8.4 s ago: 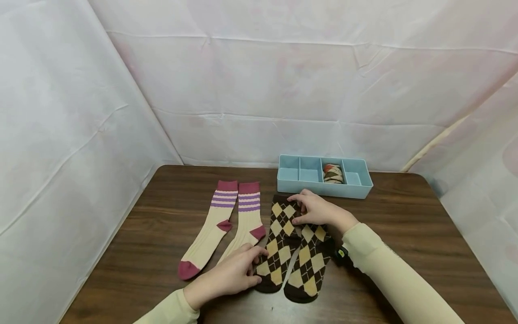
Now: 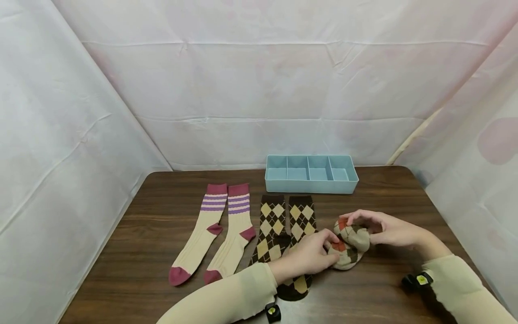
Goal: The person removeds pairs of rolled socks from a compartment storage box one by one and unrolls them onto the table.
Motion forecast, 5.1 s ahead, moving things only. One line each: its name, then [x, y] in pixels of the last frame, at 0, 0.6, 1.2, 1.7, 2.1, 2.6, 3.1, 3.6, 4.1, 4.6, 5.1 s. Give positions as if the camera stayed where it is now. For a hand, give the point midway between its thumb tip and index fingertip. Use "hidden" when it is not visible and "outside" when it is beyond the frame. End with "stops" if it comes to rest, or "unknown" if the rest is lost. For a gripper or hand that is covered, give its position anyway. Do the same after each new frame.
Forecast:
beige and orange argyle sock: [349, 243] [352, 241] [352, 252] [351, 253] [354, 251] [355, 250] [356, 248] [356, 247] [359, 246] stops
beige and orange argyle sock: [349, 243] [352, 241] [351, 252] [351, 253] [354, 251] [355, 250] [356, 248] [356, 247] [359, 246] stops
left hand: [340, 254] [342, 246] [345, 257] [342, 260] [343, 261] [342, 263] [343, 264] [343, 265] [344, 267] [346, 274] [346, 274]
right hand: [359, 233] [362, 227] [358, 236] [359, 229] [356, 227] [361, 222] [360, 219] [360, 212] [361, 210] [365, 202] [364, 198]

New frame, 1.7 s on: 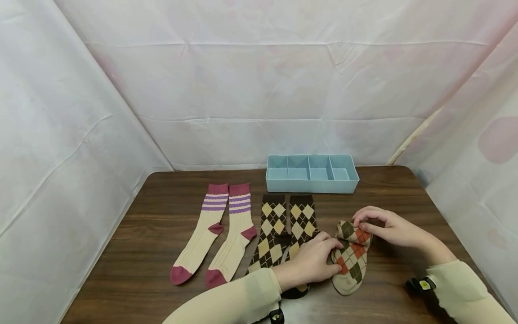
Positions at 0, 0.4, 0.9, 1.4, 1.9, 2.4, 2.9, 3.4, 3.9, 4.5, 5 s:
beige and orange argyle sock: [352, 252] [355, 250] [355, 249] [357, 247] [357, 247] [360, 246] [364, 247] [364, 247] [366, 248] [371, 249] [372, 248]
beige and orange argyle sock: [352, 252] [355, 250] [355, 249] [356, 247] [357, 247] [359, 246] [363, 247] [363, 247] [366, 248] [371, 249] [372, 248]
left hand: [343, 259] [344, 260] [343, 262] [344, 264] [344, 264] [345, 266] [347, 273] [347, 273] [353, 277] [358, 278] [359, 278]
right hand: [360, 228] [357, 226] [362, 222] [361, 219] [361, 211] [361, 209] [366, 202] [364, 197] [365, 195] [368, 196] [370, 196]

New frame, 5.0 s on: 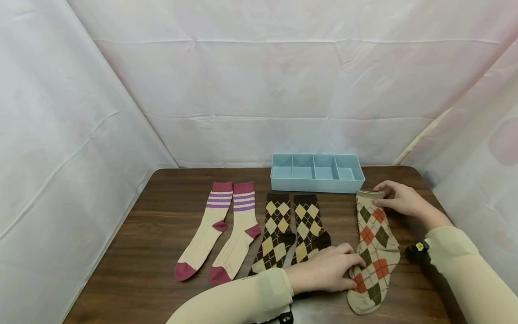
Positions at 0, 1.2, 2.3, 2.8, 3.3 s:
beige and orange argyle sock: [377, 249] [381, 252] [370, 242] [346, 237] [343, 245]
left hand: [363, 279] [372, 293] [353, 286] [329, 277] [330, 282]
right hand: [375, 196] [379, 212] [378, 197] [357, 194] [351, 205]

